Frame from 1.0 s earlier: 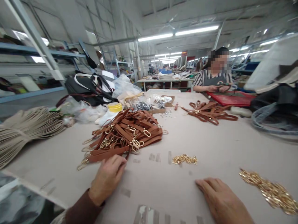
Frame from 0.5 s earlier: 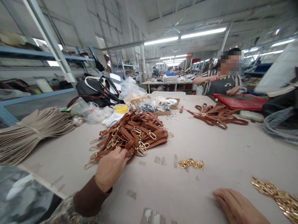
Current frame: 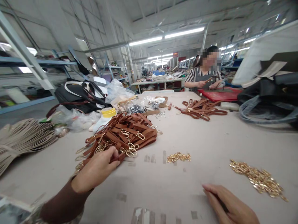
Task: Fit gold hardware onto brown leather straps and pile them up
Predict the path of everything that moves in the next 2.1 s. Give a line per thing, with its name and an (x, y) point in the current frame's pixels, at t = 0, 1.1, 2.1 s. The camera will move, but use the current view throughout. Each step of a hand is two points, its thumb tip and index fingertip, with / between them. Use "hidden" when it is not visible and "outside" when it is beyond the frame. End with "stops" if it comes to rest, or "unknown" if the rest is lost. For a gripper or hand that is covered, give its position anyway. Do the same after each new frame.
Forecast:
brown leather strap with gold clasp: (117, 158) (207, 192) (209, 184)
left hand: (119, 159)/(116, 162) (212, 199)/(221, 209) (208, 181)/(214, 187)
right hand: (209, 196)/(205, 189) (213, 198)/(212, 201) (296, 204)/(285, 196)

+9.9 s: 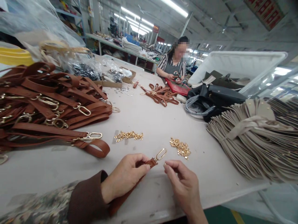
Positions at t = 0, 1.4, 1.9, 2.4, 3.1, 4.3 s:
brown leather strap with gold clasp: (140, 175) hidden outside hidden hidden hidden
brown leather strap with gold clasp: (58, 131) (58, 131) (63, 132) (68, 133) (103, 145) (145, 170)
left hand: (153, 166)/(153, 170) (142, 183)/(146, 180) unknown

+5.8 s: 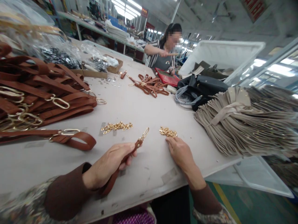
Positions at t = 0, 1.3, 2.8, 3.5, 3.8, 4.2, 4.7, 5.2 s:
brown leather strap with gold clasp: (122, 164) (124, 168) (183, 181) hidden hidden hidden hidden hidden
brown leather strap with gold clasp: (30, 133) (30, 133) (30, 133) (53, 132) (60, 132) (117, 146) (122, 152) (133, 151)
left hand: (136, 142)/(139, 154) (142, 154)/(143, 156) (117, 168)/(123, 165) unknown
right hand: (170, 140)/(168, 141) (165, 145)/(164, 145) (191, 172)/(190, 169) (214, 197)/(213, 194) (160, 159)/(154, 151) (122, 138)/(118, 129) (138, 144)/(139, 143) (135, 151)/(136, 152)

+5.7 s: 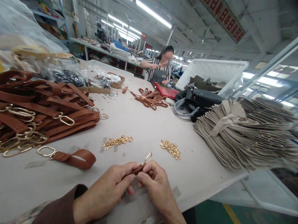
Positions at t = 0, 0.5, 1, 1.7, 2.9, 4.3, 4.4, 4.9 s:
brown leather strap with gold clasp: (135, 171) (137, 171) (128, 183) (121, 197) (131, 179) hidden hidden hidden
brown leather strap with gold clasp: (74, 159) (74, 159) (74, 159) (74, 159) (74, 159) (26, 196) (22, 199) (81, 166)
left hand: (140, 174)/(148, 171) (139, 179)/(146, 167) (141, 173)/(144, 172) (142, 179)/(140, 176) (139, 178)/(144, 177) unknown
right hand: (138, 173)/(144, 176) (140, 172)/(147, 175) (183, 159)/(179, 158) (149, 181)/(147, 181) (142, 175)/(140, 174) (193, 195)/(193, 185) (161, 187)/(157, 176) (97, 165)/(99, 151)

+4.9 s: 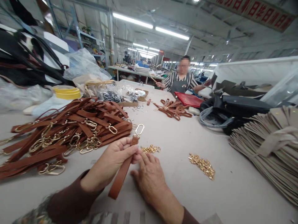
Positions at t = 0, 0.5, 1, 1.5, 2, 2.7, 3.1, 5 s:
brown leather strap with gold clasp: (123, 168) (153, 196) (156, 207) (156, 202) (157, 202) (157, 206) (154, 206) hidden
left hand: (142, 147)/(139, 146) (167, 176)/(168, 174) (168, 185)/(172, 187) (171, 188)/(174, 196) (171, 182)/(171, 176) (176, 191)/(172, 187) (174, 186)/(169, 183) unknown
right hand: (135, 170)/(136, 157) (170, 177)/(167, 176) (168, 184)/(167, 185) (169, 188)/(174, 188) (215, 180)/(210, 177) (205, 180)/(204, 190) (177, 184)/(176, 183) unknown

